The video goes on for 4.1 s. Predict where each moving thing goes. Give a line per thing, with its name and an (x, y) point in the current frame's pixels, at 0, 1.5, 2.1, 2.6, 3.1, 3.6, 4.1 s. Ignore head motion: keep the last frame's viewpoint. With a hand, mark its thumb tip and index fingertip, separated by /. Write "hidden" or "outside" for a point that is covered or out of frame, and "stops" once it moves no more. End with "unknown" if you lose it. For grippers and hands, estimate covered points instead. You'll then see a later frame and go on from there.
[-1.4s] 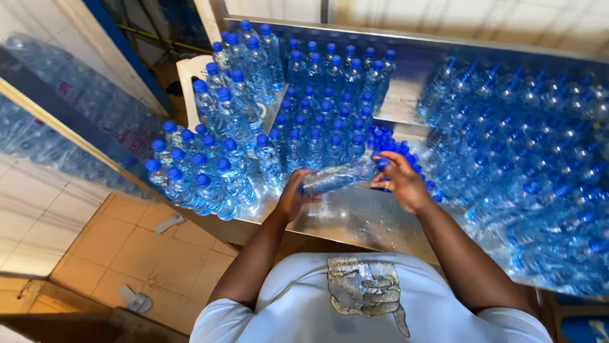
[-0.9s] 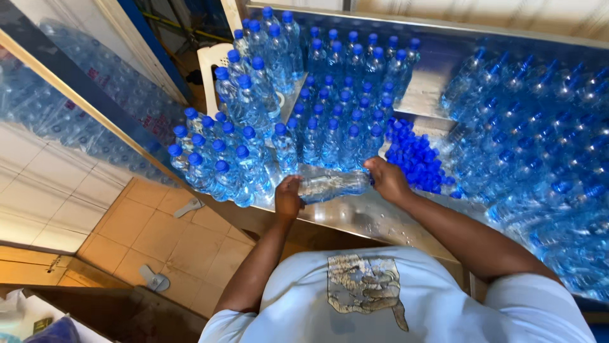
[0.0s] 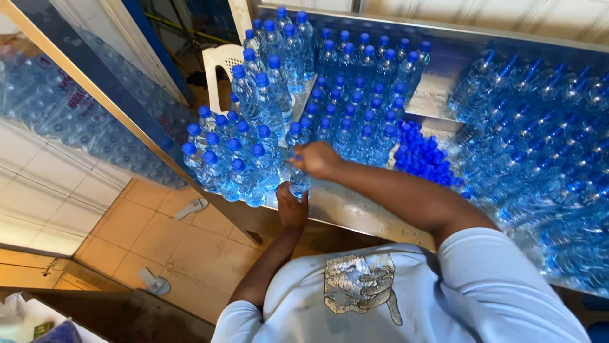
clear water bottle with blue cap: (299, 177) (287, 165) stops
clear water bottle with blue cap: hidden (545, 197) (496, 193) (372, 174) (334, 200) (324, 206) (275, 191)
left hand: (312, 186)/(288, 174) (398, 176)/(389, 177) (396, 170)/(395, 173) (341, 161)/(341, 165) (309, 183)/(310, 193) (317, 231)/(305, 210) (294, 198)/(259, 189)
right hand: (285, 160)/(294, 159) (557, 178)/(567, 180) (516, 179)/(508, 183) (405, 159)/(402, 157) (360, 205)/(368, 187) (340, 182)/(351, 201) (271, 185)/(293, 182)

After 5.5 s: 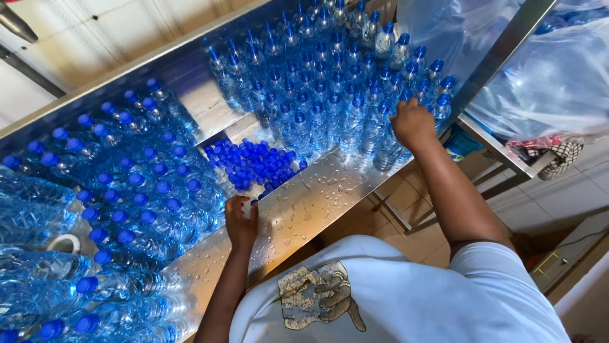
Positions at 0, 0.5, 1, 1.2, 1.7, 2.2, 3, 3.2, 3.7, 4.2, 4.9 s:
clear water bottle with blue cap: (392, 143) (294, 197) (238, 250) (230, 241) (213, 258) (199, 257) (153, 275) stops
clear water bottle with blue cap: hidden hidden hidden hidden hidden hidden hidden hidden hidden (358, 136) (265, 201)
left hand: (256, 203)/(249, 198) (241, 212)/(264, 215) (204, 253)/(218, 260) (199, 261)/(196, 250) (179, 266)/(200, 271) (209, 281)/(176, 276) (229, 245)/(225, 238) (241, 233)/(239, 226) (255, 223)/(255, 218) (257, 236)/(257, 232) (254, 222)/(234, 213)
right hand: (385, 120)/(402, 112) (322, 176)/(318, 168) (254, 217)/(238, 224) (240, 192)/(233, 197) (229, 233)/(228, 223) (195, 221)/(231, 231) (221, 196)/(217, 191) (232, 199)/(229, 192) (321, 85)/(331, 79) (340, 107)/(343, 99) (269, 156)/(263, 161)

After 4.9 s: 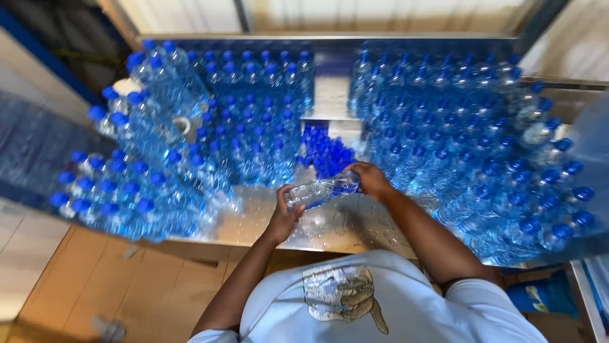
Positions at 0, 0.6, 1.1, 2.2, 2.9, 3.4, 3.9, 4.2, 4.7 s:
clear water bottle with blue cap: (320, 191) (279, 196) (254, 218) (201, 204) stops
clear water bottle with blue cap: hidden hidden hidden hidden hidden (491, 218) (384, 202) (316, 185) (283, 210)
left hand: (300, 201)/(292, 184) (233, 195)/(248, 197) (234, 205)/(243, 212) (218, 209)/(212, 217) (306, 191)/(306, 176) (329, 186)/(332, 178) (319, 177)/(323, 180) (283, 162)/(300, 174) (257, 199)/(266, 210)
right hand: (348, 160)/(341, 161) (307, 170)/(300, 167) (275, 209)/(288, 195) (253, 192)/(256, 185) (410, 164)/(411, 165) (478, 186)/(495, 179) (407, 191)/(414, 193) (352, 162)/(341, 160) (302, 185)/(306, 180)

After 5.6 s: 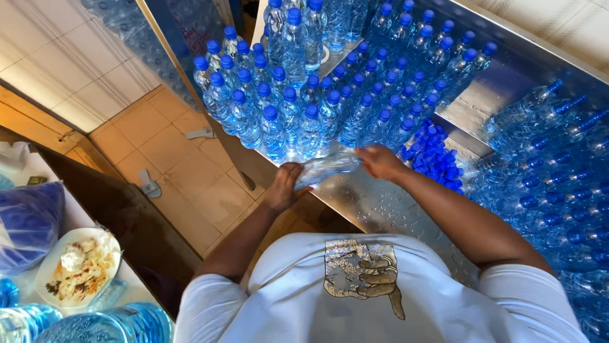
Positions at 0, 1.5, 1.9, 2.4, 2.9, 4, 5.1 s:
clear water bottle with blue cap: (326, 168) (291, 151) stops
clear water bottle with blue cap: hidden hidden (583, 291) (495, 262) (418, 186) (404, 183) (347, 130)
left hand: (323, 189)/(312, 162) (410, 183)/(409, 171) (436, 198)/(435, 190) (411, 189)/(405, 182) (402, 163)/(409, 162) (383, 157)/(385, 165) (342, 175)/(349, 166)
right hand: (350, 152)/(365, 174) (485, 205)/(484, 201) outside (521, 255)/(528, 269) (469, 181)/(449, 177) (449, 185)/(436, 191) (360, 102)/(366, 94)

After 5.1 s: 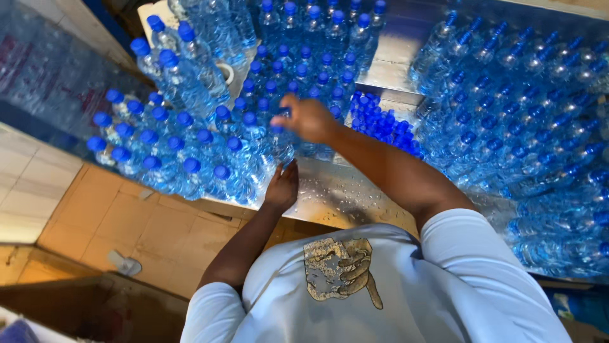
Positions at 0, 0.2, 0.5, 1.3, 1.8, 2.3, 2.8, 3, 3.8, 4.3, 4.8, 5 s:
clear water bottle with blue cap: hidden hidden hidden (564, 255) (437, 201) (353, 171) (331, 181) (332, 193) (332, 197) (269, 178) (272, 173) (272, 173)
left hand: (299, 183)/(302, 171) (309, 185)/(308, 175) (335, 178)/(333, 175) (403, 187)/(407, 184) (385, 165)/(390, 180) (319, 153)/(328, 163) (293, 170)/(297, 179) (301, 183)/(303, 189) (323, 212)/(319, 191) (294, 198)/(291, 192) (328, 191)/(331, 187) (354, 176)/(357, 172)
right hand: (279, 115)/(282, 104) (363, 89)/(367, 95) (339, 140)/(339, 133) (579, 242)/(589, 248) (467, 205)/(471, 198) (402, 154)/(386, 155) (366, 178)/(361, 154) (358, 187)/(366, 175) (353, 173)/(361, 190) (248, 177)/(259, 161) (368, 166)/(372, 167) (384, 159)/(383, 154)

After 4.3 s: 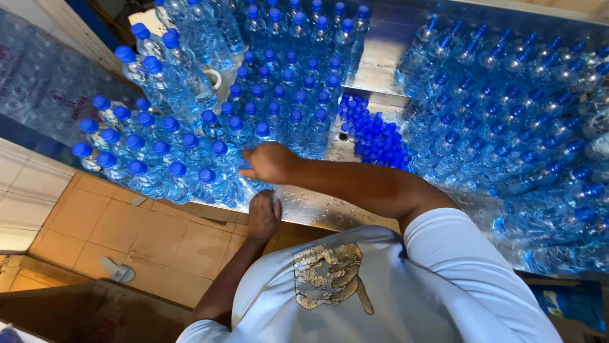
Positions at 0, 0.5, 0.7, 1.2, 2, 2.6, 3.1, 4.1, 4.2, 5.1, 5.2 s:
clear water bottle with blue cap: hidden hidden hidden (540, 218) (353, 177) (315, 181) (313, 203) (254, 195) (249, 199) hidden hidden
left hand: (282, 199)/(279, 193) (316, 191)/(319, 187) (341, 175)/(344, 172) (388, 177)/(393, 175) (321, 164)/(326, 160) (295, 177)/(289, 182) (293, 185)/(296, 199) (276, 205)/(247, 204) (274, 206)/(251, 215) (374, 179)/(354, 185) (386, 180)/(366, 186)
right hand: (234, 179)/(245, 163) (357, 166)/(361, 166) (372, 158)/(371, 153) (561, 204)/(570, 207) (395, 149)/(382, 150) (344, 161)/(344, 157) (344, 207)/(349, 183) (268, 166)/(292, 166) (310, 138)/(327, 142) (595, 225)/(599, 222) outside

